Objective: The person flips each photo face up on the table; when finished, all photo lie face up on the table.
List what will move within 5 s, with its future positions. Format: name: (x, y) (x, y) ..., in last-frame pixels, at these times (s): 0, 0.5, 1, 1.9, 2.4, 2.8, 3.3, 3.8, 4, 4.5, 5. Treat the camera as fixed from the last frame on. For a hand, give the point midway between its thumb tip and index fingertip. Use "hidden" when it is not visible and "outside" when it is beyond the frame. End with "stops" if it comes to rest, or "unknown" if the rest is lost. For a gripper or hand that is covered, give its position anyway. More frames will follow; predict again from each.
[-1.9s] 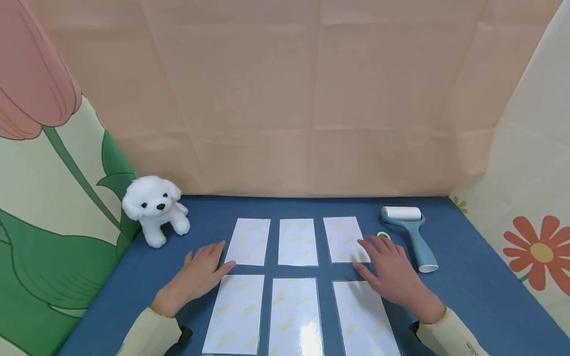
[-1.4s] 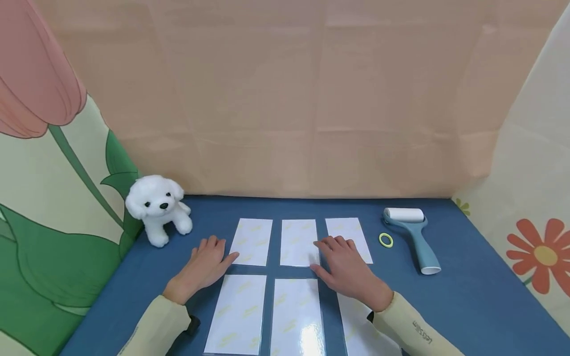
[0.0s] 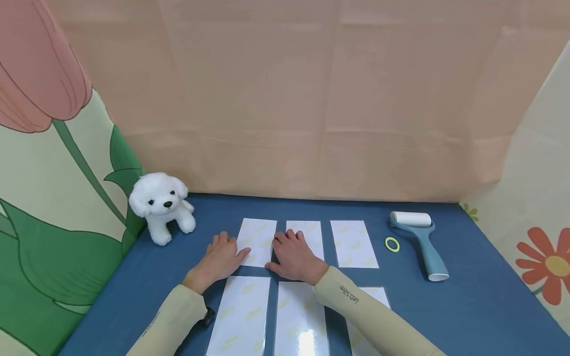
penguin photo: (256, 242) (256, 242) (259, 236) (281, 238) (283, 235) (283, 236) (281, 226) (280, 219) (280, 219) (278, 219) (273, 224)
left hand: (237, 249) (236, 243) (240, 228) (272, 228) (269, 237) (268, 238) (262, 233) (261, 232) (261, 232) (258, 232) (253, 241)
right hand: (266, 255) (266, 255) (266, 251) (278, 229) (290, 228) (294, 229) (297, 227) (296, 227) (296, 228) (291, 233) (286, 238)

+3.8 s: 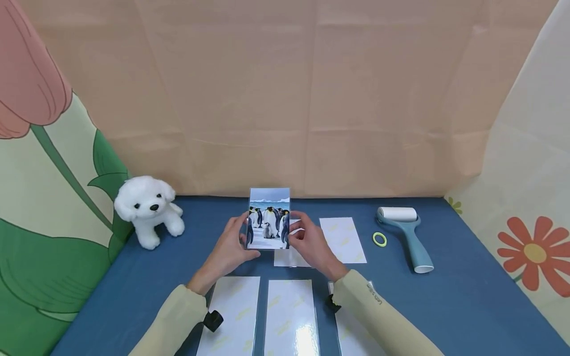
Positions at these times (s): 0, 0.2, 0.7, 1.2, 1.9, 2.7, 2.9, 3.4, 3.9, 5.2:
penguin photo: (268, 219) (269, 219) (266, 218) (262, 224) (251, 239) stops
left hand: (250, 232) (249, 232) (247, 233) (243, 241) (232, 253) (229, 252) (228, 253) (227, 253) (248, 249) (275, 252)
right hand: (285, 225) (284, 227) (280, 232) (275, 237) (264, 251) (259, 254) (259, 255) (259, 254) (287, 241) (313, 252)

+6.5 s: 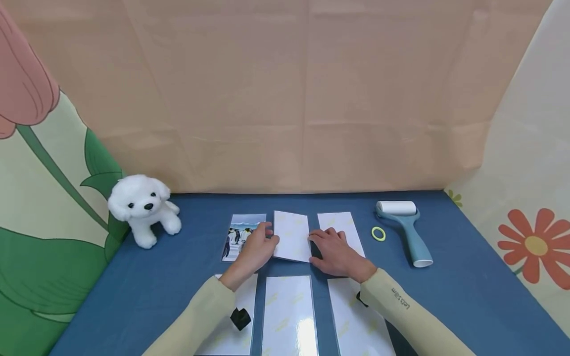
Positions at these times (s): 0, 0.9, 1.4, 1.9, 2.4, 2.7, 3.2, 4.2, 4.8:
sunset car photo: (291, 236) (311, 232) (316, 228) (320, 227) (311, 227) (305, 226) (300, 222) (295, 232) (292, 235)
left hand: (271, 229) (297, 215) (304, 225) (303, 228) (292, 236) (288, 234) (283, 233) (277, 246) (276, 254)
right hand: (305, 249) (309, 227) (318, 219) (328, 220) (324, 220) (320, 221) (312, 229) (306, 241) (302, 248)

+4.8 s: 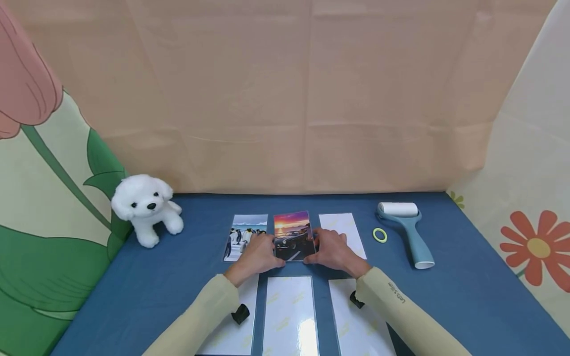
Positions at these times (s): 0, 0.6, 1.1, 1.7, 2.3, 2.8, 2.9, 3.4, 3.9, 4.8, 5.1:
jungle monkey photo: (342, 233) (342, 233) (342, 233) (342, 233) (342, 233) (342, 233) (342, 233) (342, 233) (342, 233) (347, 224) (357, 229)
left hand: (277, 254) (276, 255) (275, 255) (277, 256) (292, 246) (314, 250) (317, 251) (323, 258) (328, 249) (330, 216) (342, 214)
right hand: (303, 248) (302, 252) (303, 254) (302, 255) (317, 241) (334, 243) (338, 244) (357, 246) (358, 248) (354, 246) (356, 235)

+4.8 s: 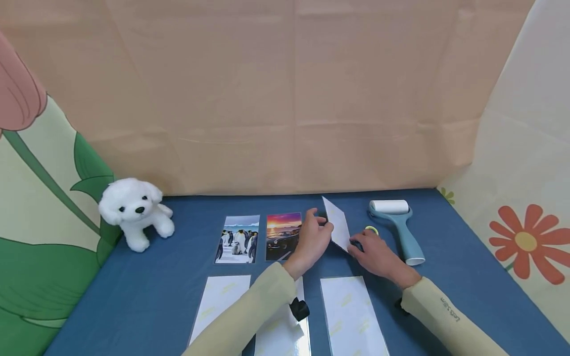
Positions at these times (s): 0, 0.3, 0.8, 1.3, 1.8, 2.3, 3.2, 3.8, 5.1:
jungle monkey photo: (337, 223) (346, 228) (351, 222) (352, 220) (345, 219) (337, 219) (334, 231) (331, 235) (330, 235)
left hand: (320, 215) (333, 213) (342, 231) (341, 236) (328, 234) (321, 235) (317, 250) (316, 252) (316, 258)
right hand: (346, 245) (347, 234) (351, 228) (358, 218) (360, 216) (355, 224) (345, 244) (344, 249) (345, 251)

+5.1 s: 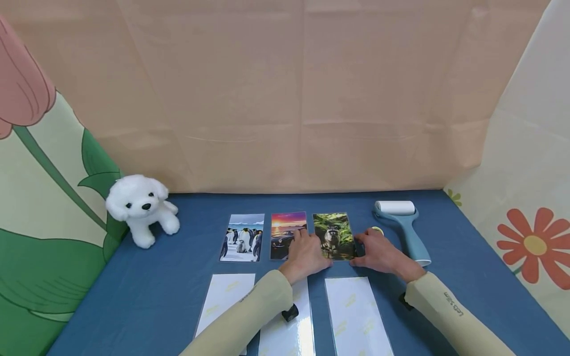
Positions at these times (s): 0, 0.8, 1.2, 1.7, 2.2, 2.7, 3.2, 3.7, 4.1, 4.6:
white-backed laminated photo: (225, 311) (225, 311) (225, 311) (225, 311) (225, 311) (225, 311) (225, 311) (225, 309) (228, 305) (252, 307)
left hand: (321, 258) (296, 244) (268, 257) (236, 276) (214, 294) (211, 301) (210, 304) (200, 288) (201, 273) (231, 277)
right hand: (349, 251) (336, 253) (320, 265) (293, 285) (265, 312) (248, 321) (246, 326) (245, 323) (242, 313) (253, 297)

